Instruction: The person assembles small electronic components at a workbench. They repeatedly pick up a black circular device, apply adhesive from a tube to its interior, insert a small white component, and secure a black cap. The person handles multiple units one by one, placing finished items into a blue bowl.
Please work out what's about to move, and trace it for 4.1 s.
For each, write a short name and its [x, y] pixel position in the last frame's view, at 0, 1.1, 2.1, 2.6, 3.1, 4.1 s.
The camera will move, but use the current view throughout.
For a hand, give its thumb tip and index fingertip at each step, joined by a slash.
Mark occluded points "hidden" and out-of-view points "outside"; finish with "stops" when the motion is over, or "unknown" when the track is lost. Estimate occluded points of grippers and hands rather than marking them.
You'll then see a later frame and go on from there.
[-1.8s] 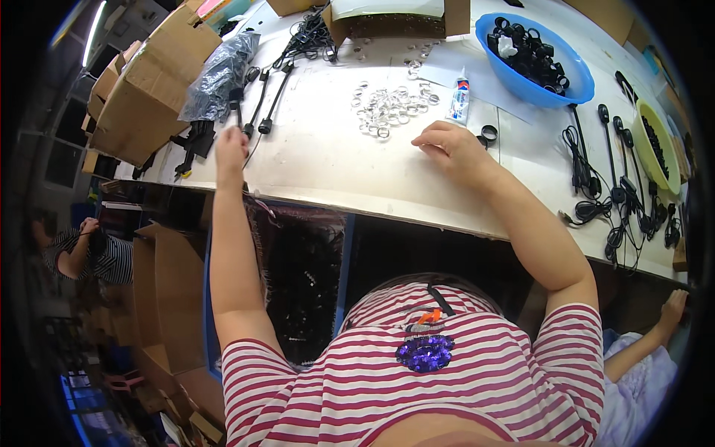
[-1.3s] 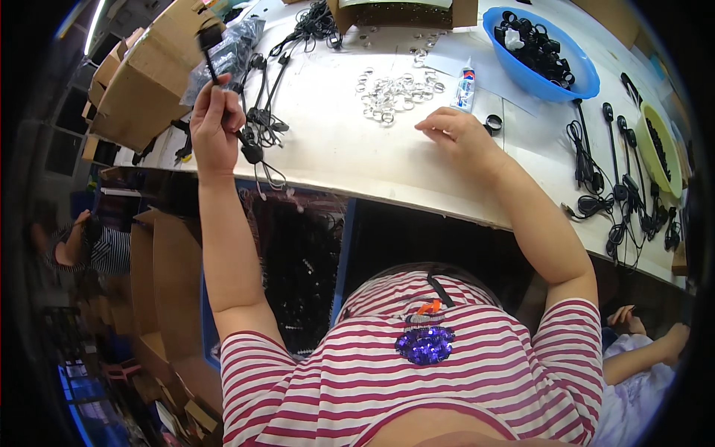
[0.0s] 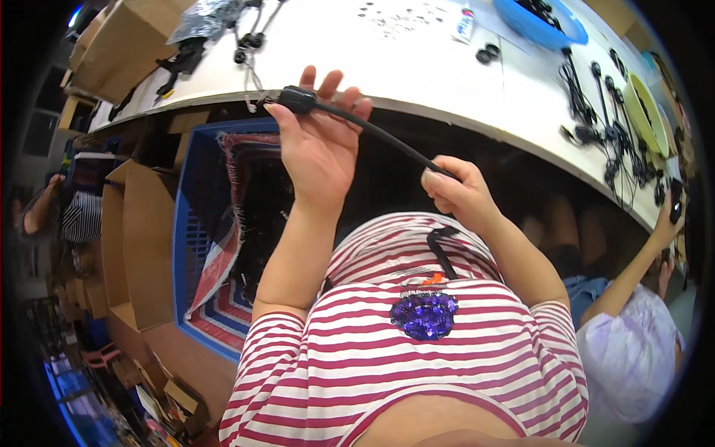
black gooseneck lamp with cord: [318, 107] [353, 124] [416, 157] [442, 187] [411, 172] [440, 208]
left hand: [264, 107]/[317, 69] [349, 134]/[367, 109] [380, 145]/[383, 133] [388, 154]/[392, 151] [392, 168]/[396, 176] [394, 174]/[392, 174]
right hand: [429, 174]/[431, 187] [437, 184]/[434, 168] [409, 160]/[411, 161] [415, 164]/[415, 180] [418, 176]/[424, 168] [419, 175]/[411, 186]

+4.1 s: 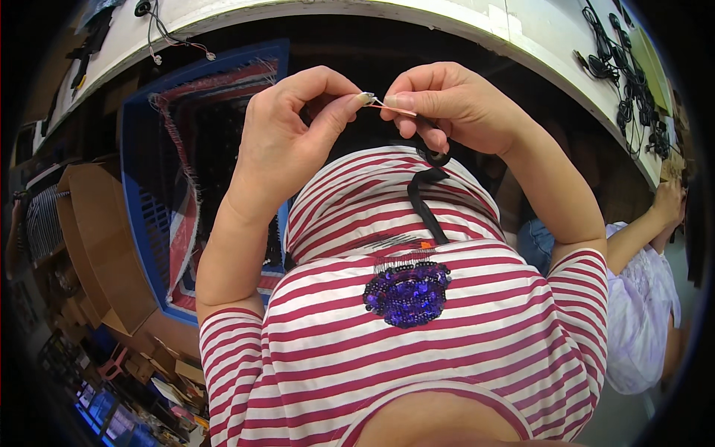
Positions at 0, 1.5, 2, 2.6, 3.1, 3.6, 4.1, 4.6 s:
black gooseneck lamp with cord: [431, 145] [413, 90] [429, 86] [396, 89] [410, 97] [299, 65] [314, 94] [297, 74]
left hand: [356, 101]/[353, 101] [377, 93]/[389, 91] [366, 89]/[372, 94] [375, 87]/[378, 96] [400, 131]/[380, 70] [339, 62]/[325, 65] [351, 101]/[333, 89] [343, 67]/[335, 55]
right hand: [396, 99]/[385, 114] [411, 91]/[401, 80] [410, 93]/[406, 73] [408, 98]/[398, 87] [414, 40]/[397, 44] [399, 119]/[371, 114] outside outside

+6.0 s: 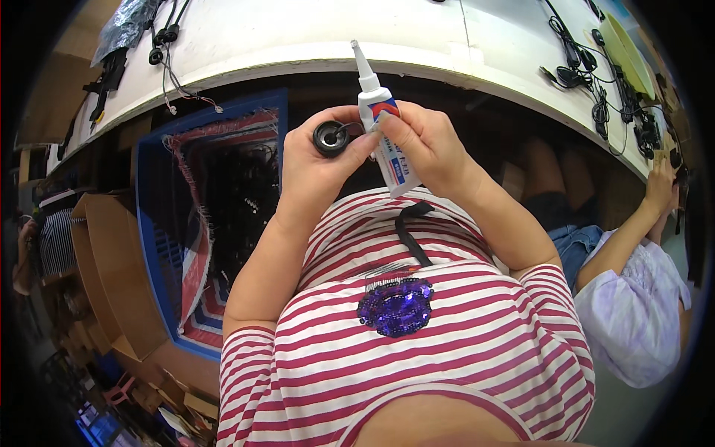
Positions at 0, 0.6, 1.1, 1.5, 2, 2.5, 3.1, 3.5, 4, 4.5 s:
black gooseneck lamp with cord: [331, 137] [333, 140] [333, 149] [334, 151] [324, 127] [318, 141] [324, 147] [338, 147] [350, 148] [345, 142]
white adhesive tube: [388, 136] [377, 144] [381, 155] [380, 160] [431, 119] [440, 156] [450, 150] [429, 162] [424, 165] [408, 172]
left hand: [375, 139]/[367, 117] [374, 140]/[371, 129] [376, 150]/[371, 137] [375, 152]/[371, 140] [341, 137]/[331, 115] [352, 138]/[339, 149] [355, 146]/[341, 159] [362, 157]/[354, 149] [371, 160]/[367, 148] [374, 156]/[362, 143]
right hand: [377, 123]/[379, 132] [374, 127]/[392, 133] [371, 142]/[389, 143] [372, 142]/[387, 148] [438, 78]/[436, 99] [430, 115]/[426, 146] [432, 110]/[461, 154] [402, 125]/[429, 165] [397, 126]/[410, 167] [378, 140]/[377, 158]

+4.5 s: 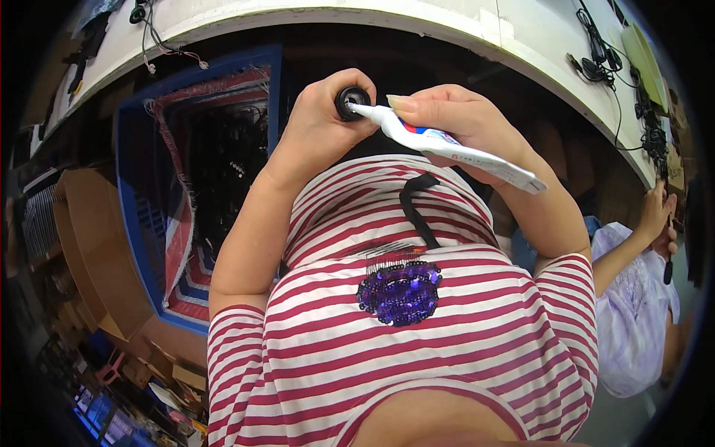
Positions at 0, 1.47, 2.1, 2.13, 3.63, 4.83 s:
black gooseneck lamp with cord: [352, 103] [341, 53] [321, 44] [327, 43] [284, 68] [339, 52]
white adhesive tube: [445, 145] outside stops
left hand: [383, 121]/[371, 105] [348, 80]/[349, 25] [324, 55]/[303, 0] [331, 55]/[310, 0] [302, 95]/[289, 29] [344, 71]/[349, 53]
right hand: [396, 104]/[390, 123] outside [383, 125]/[382, 124] [379, 127]/[376, 125] outside [370, 47]/[351, 27]

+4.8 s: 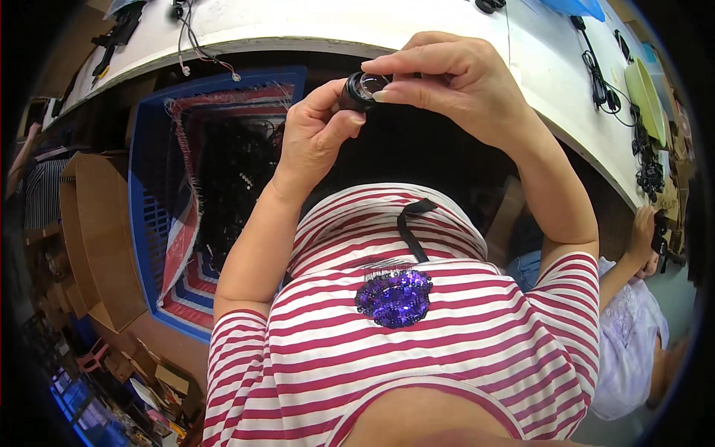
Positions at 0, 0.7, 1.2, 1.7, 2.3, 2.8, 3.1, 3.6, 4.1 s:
black gooseneck lamp with cord: [360, 92] [361, 96] [362, 100] [377, 111] [382, 160] [394, 133] [398, 130] [402, 137] [405, 137]
black ring cap: [485, 4] [479, 0] [427, 30] [389, 104] [419, 136] [412, 131] [418, 129] [419, 136] [424, 134]
right hand: [388, 93]/[373, 72] [481, 9]/outside [436, 42]/[431, 5] [402, 125]/[377, 79] [427, 158]/[415, 112] [420, 155]/[408, 103] [421, 156]/[419, 107] [426, 162]/[410, 112] [417, 168]/[413, 114]

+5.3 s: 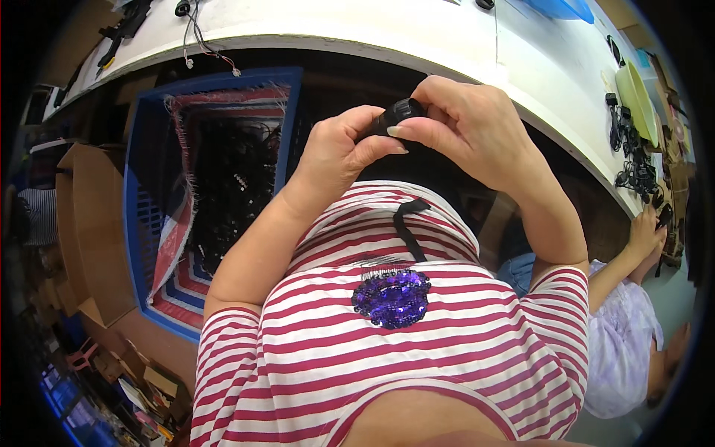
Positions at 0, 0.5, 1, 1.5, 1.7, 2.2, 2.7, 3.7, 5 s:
black gooseneck lamp with cord: [390, 121] [276, 77] [284, 72] hidden [645, 72] hidden hidden hidden hidden
black gooseneck lamp with cord: hidden outside outside outside outside outside outside [121, 22] [271, 81]
black ring cap: [408, 112] [261, 49] [278, 40] hidden hidden hidden hidden hidden hidden
left hand: [398, 139]/[396, 127] [248, 69]/[297, 56] [272, 58]/[305, 44] [322, 54]/[338, 31] [336, 87]/[345, 66] [179, 18]/[180, 11] outside [129, 21]/[141, 9] [233, 83]/[257, 44]
right hand: [404, 122]/[424, 117] [376, 161]/[368, 146] [348, 153]/[353, 151] [609, 56]/[606, 37] [616, 65]/[618, 64] [585, 26]/[596, 9] outside outside [373, 166]/[369, 156]

